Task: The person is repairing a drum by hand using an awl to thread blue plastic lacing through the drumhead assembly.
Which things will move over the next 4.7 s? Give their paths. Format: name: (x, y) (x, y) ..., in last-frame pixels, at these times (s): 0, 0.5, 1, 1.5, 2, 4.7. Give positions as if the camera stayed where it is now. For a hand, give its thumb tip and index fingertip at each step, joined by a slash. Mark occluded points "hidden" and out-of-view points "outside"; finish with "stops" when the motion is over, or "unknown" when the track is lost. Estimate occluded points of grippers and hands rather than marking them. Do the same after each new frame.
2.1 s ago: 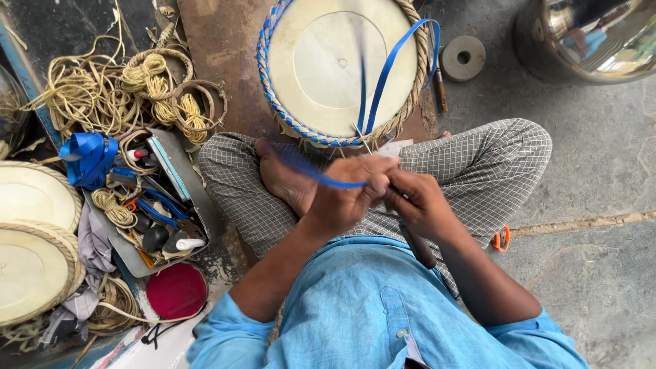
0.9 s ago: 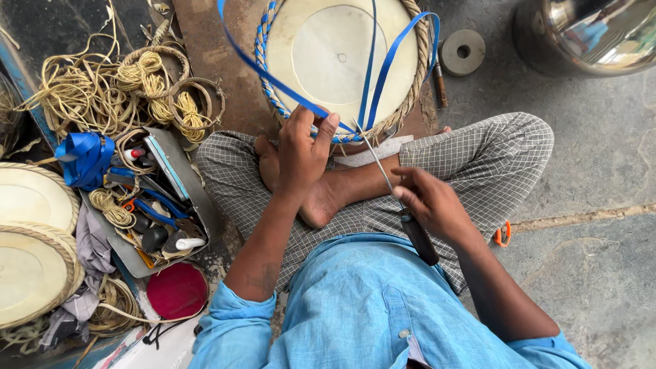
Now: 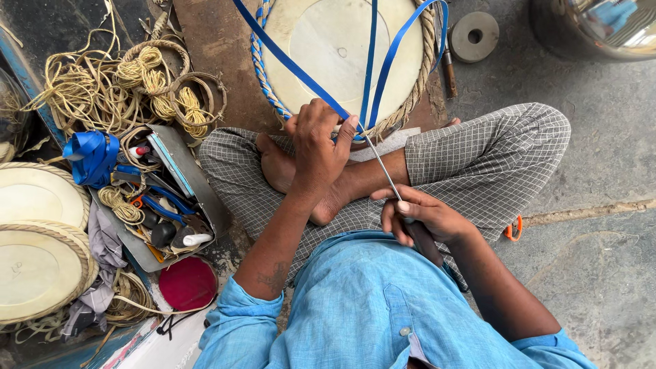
steel drum with cream head: (343, 55) (347, 57) (344, 57) (344, 76) (349, 75) hidden
blue plastic lacing strip: (287, 64) (329, 57) (347, 63) (388, 156) (360, 148) (405, 166)
wooden-handled awl: (407, 213) (474, 223) (386, 194) stops
left hand: (357, 117)/(345, 125) (356, 131)/(342, 128) (357, 131)/(347, 126) (360, 129)/(347, 117) (355, 136)/(342, 129) unknown
right hand: (398, 202)/(375, 198) (459, 229)/(445, 215) (361, 161)/(371, 161) (538, 245)/(556, 216) (380, 180)/(393, 190) (463, 152)/(448, 156)

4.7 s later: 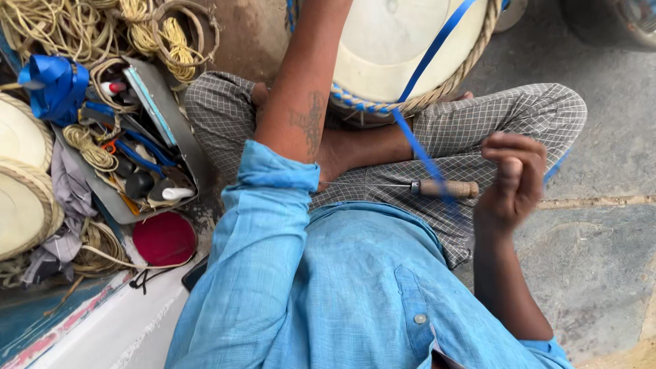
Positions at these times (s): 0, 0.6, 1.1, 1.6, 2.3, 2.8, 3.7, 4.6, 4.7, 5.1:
steel drum with cream head: hidden hidden (367, 24) (365, 30) (350, 28) (362, 38) (379, 55) stops
blue plastic lacing strip: (425, 159) (389, 161) (369, 153) (369, 153) (369, 153) (369, 153) (509, 99) (466, 84) (420, 93) (483, 140)
wooden-handled awl: (433, 189) (509, 189) (567, 189) (541, 139) (501, 186) (487, 218) (416, 212) (419, 234) stops
right hand: (491, 151)/(470, 151) (398, 234)/(381, 223) (453, 158)/(421, 124) (421, 139)/(388, 121) (415, 144)/(390, 122) (402, 155)/(408, 131) (401, 224)/(414, 186) (468, 180)/(458, 172) (427, 178)/(419, 173) (453, 178)/(440, 177)

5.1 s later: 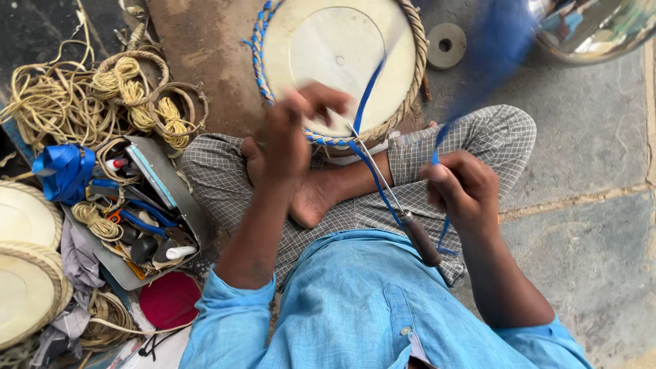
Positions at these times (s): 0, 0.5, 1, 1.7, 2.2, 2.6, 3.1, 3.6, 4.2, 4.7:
steel drum with cream head: (338, 64) (338, 64) (338, 64) (338, 64) (338, 64) (338, 64) (344, 72) (348, 74) (348, 69) (343, 56)
blue plastic lacing strip: (446, 128) (394, 155) (409, 174) (424, 170) (440, 160) (449, 164) (441, 165) (417, 173) (418, 169) (367, 161)
wooden-handled awl: (407, 219) (407, 219) (407, 219) (407, 219) (406, 221) (403, 219) (496, 220) (436, 203) (428, 177) (428, 177)
left hand: (311, 96)/(344, 99) (388, 142)/(381, 139) (383, 139)/(372, 139) (343, 113)/(334, 117) (350, 115)/(339, 115) (364, 128)/(350, 129) (355, 131)/(339, 128) (359, 128)/(346, 122) (357, 132)/(348, 125) (352, 113)/(342, 110)
right hand: (432, 170)/(422, 173) (394, 163)/(388, 159) (389, 155)/(381, 153) (404, 169)/(397, 160) (385, 199)/(380, 196) (387, 195)/(391, 195) (490, 243)/(483, 215) (397, 209)/(384, 204) (367, 176)/(368, 186) (500, 248)/(505, 241)

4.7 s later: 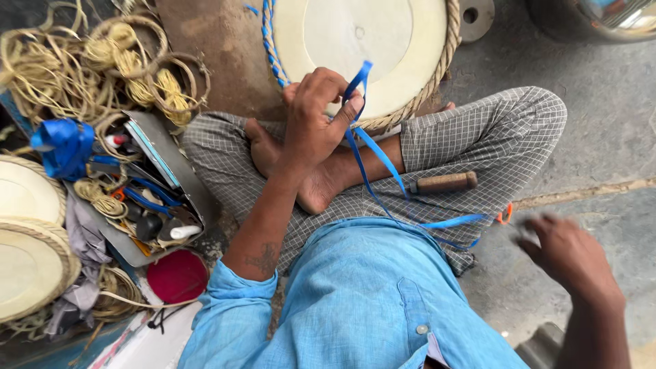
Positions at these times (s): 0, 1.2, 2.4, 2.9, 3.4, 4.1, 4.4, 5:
steel drum with cream head: (361, 46) (371, 40) hidden hidden hidden (358, 46) (352, 45) (339, 58)
blue plastic lacing strip: (379, 154) (365, 121) (381, 169) (376, 167) (391, 181) (391, 181) (382, 170) (356, 53)
left hand: (364, 99)/(353, 95) (366, 115)/(356, 112) unknown
right hand: (514, 241)/(519, 233) (369, 145)/(375, 148) (378, 186)/(394, 194) (377, 176)/(376, 180) (444, 160)/(430, 161) (429, 93)/(435, 85) (387, 154)/(383, 154) (407, 146)/(405, 128)

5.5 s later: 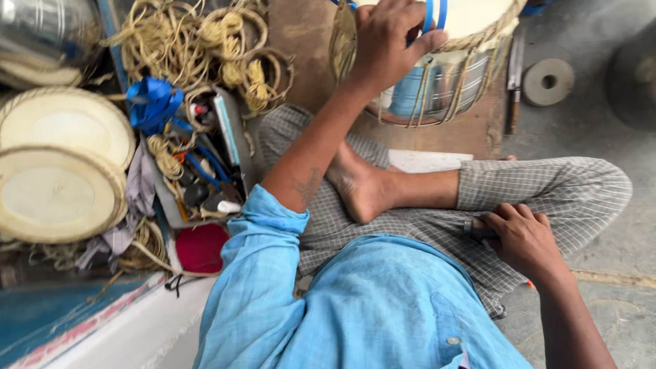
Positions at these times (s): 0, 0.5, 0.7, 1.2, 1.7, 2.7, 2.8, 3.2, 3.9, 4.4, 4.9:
steel drum with cream head: (430, 49) (413, 50) (414, 45) (416, 47) (423, 48) (414, 77) (414, 83) (419, 42) (432, 62) stops
blue plastic lacing strip: (436, 14) outside outside outside outside (457, 43) outside (479, 112) (459, 6) (457, 101) (380, 48)
wooden-handled awl: (480, 229) (509, 164) (499, 146) (492, 140) (482, 126) (431, 180) stops
left hand: (446, 40)/(418, 34) (444, 31)/(429, 2) (450, 43)/outside (457, 44)/(417, 3) (461, 37)/(418, 9) (453, 45)/(449, 41) (457, 55)/(453, 50) (451, 70)/(450, 63) (464, 91)/(468, 74) (438, 56)/(440, 62) (468, 117)/(467, 108)
right hand: (493, 242)/(487, 222) (510, 195)/(528, 159) (497, 174)/(513, 139) (498, 163)/(506, 129) (481, 144)/(488, 111) unknown

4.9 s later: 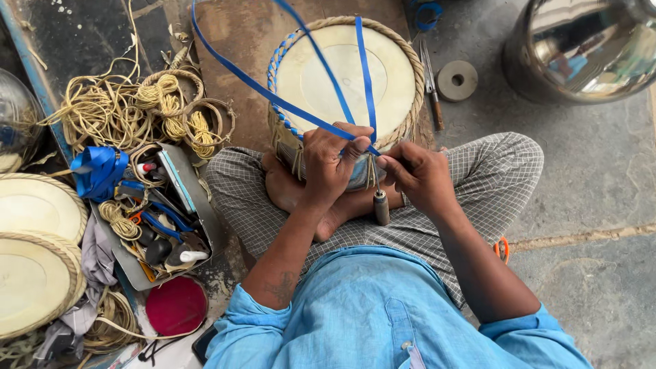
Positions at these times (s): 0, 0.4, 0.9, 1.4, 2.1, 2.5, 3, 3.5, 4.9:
steel drum with cream head: (345, 94) (345, 94) (344, 100) (332, 81) (338, 83) (341, 84) (334, 86) (346, 88) (344, 80)
blue plastic lacing strip: (282, 103) (267, 124) (279, 91) (321, 44) (337, 46) (318, 55) (414, 184) (369, 120) (367, 116)
wooden-handled awl: (379, 197) (379, 197) (379, 197) (383, 178) (400, 214) (388, 225) stops
left hand: (370, 140)/(370, 132) (369, 141)/(365, 142) (377, 144)/(369, 143) (351, 94)/(333, 91) (356, 82)/(342, 77) (368, 122)/(363, 108) (356, 104)/(354, 91) (374, 136)/(370, 118) (366, 89)/(358, 78)
right hand: (378, 158)/(379, 157) (385, 155)/(380, 150) (409, 178)/(405, 172) (375, 184)/(371, 175) (368, 248)/(357, 241) (374, 132)/(383, 124) (496, 303)/(501, 299) (376, 154)/(388, 147) (368, 140)/(376, 139)

